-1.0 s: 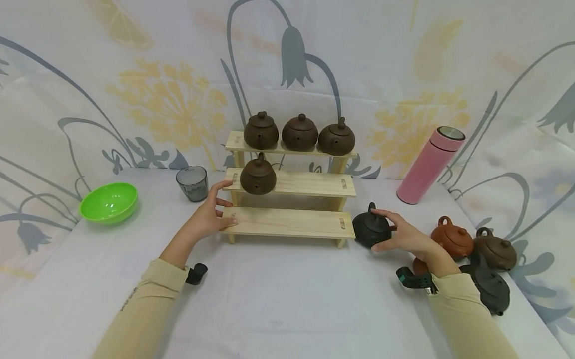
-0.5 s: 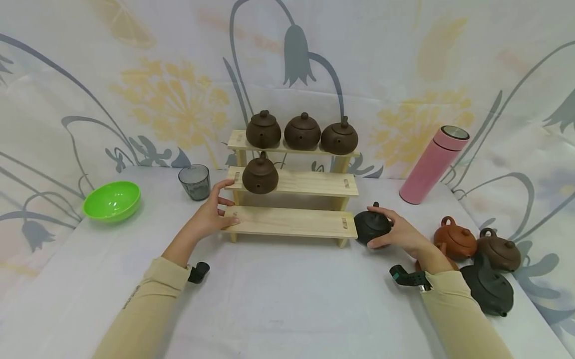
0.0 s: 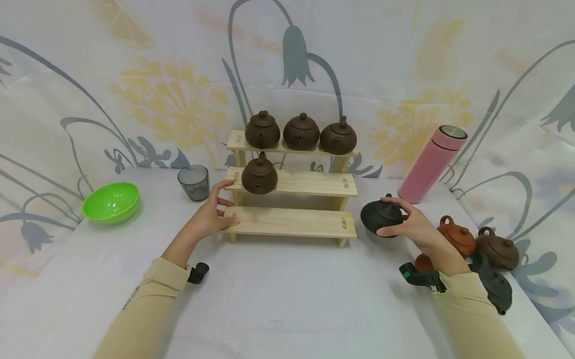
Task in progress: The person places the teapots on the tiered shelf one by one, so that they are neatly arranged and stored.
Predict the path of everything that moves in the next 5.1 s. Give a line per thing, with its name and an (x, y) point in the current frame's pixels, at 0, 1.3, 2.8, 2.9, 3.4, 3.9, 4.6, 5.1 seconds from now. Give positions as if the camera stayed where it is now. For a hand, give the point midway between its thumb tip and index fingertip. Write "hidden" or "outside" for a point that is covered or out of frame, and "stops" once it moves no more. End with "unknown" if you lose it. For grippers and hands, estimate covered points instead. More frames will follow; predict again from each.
black clay teapot: (381, 216) (326, 190) (298, 177) stops
right hand: (381, 213) (325, 188) (312, 179) (317, 182) (342, 194) (366, 206) (409, 229) (437, 242)

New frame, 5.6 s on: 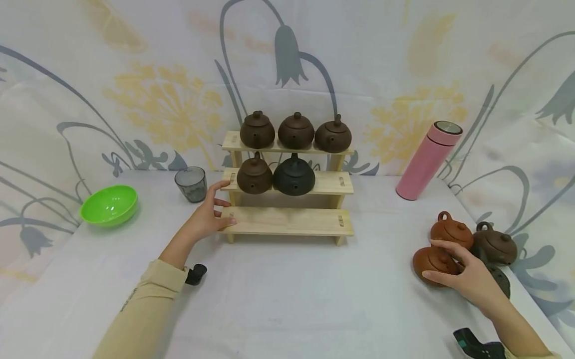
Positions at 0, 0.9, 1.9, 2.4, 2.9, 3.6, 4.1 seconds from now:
orange-brown clay teapot: (434, 264) (402, 259) (373, 230) (354, 202) (334, 184) stops
right hand: (429, 254) (401, 256) (372, 226) (352, 200) (334, 180) (347, 181) (372, 193)

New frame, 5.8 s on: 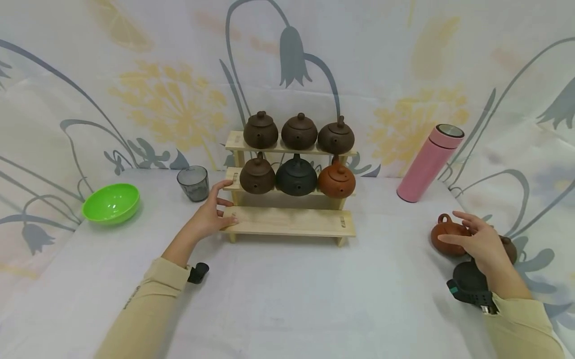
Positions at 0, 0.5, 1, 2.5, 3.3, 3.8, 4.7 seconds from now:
red-brown clay teapot: (449, 237) (422, 234) (402, 234) (280, 226) (258, 215) stops
right hand: (445, 221) (424, 230) (402, 230) (280, 226) (270, 214) (344, 221) (445, 235)

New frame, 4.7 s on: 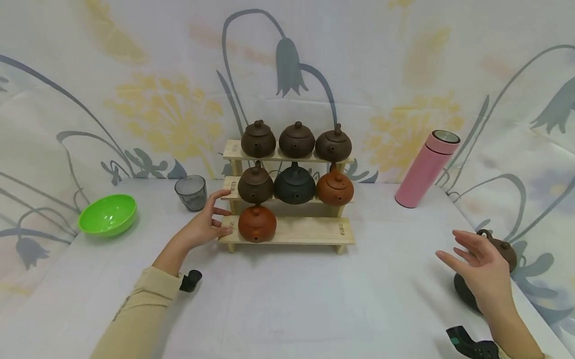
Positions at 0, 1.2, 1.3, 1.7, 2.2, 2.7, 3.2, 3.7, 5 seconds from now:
wide black clay teapot: (470, 289) (481, 290) (473, 289) (449, 281) (416, 275) (383, 263) (346, 252) (311, 241) (297, 230)
right hand: (444, 240) (487, 267) (480, 270) (450, 272) (418, 270) (386, 258) (349, 248) (312, 238) (331, 229)

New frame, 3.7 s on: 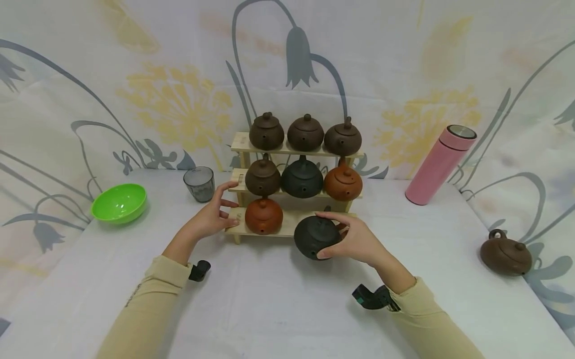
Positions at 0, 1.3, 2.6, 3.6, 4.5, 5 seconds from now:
wide black clay teapot: (317, 236) (304, 225) stops
dark brown clay teapot: (506, 255) (506, 255) (506, 255) (506, 255) (471, 255) (418, 244)
right hand: (319, 233) (338, 225) (453, 236) (528, 246) (472, 244) (419, 237)

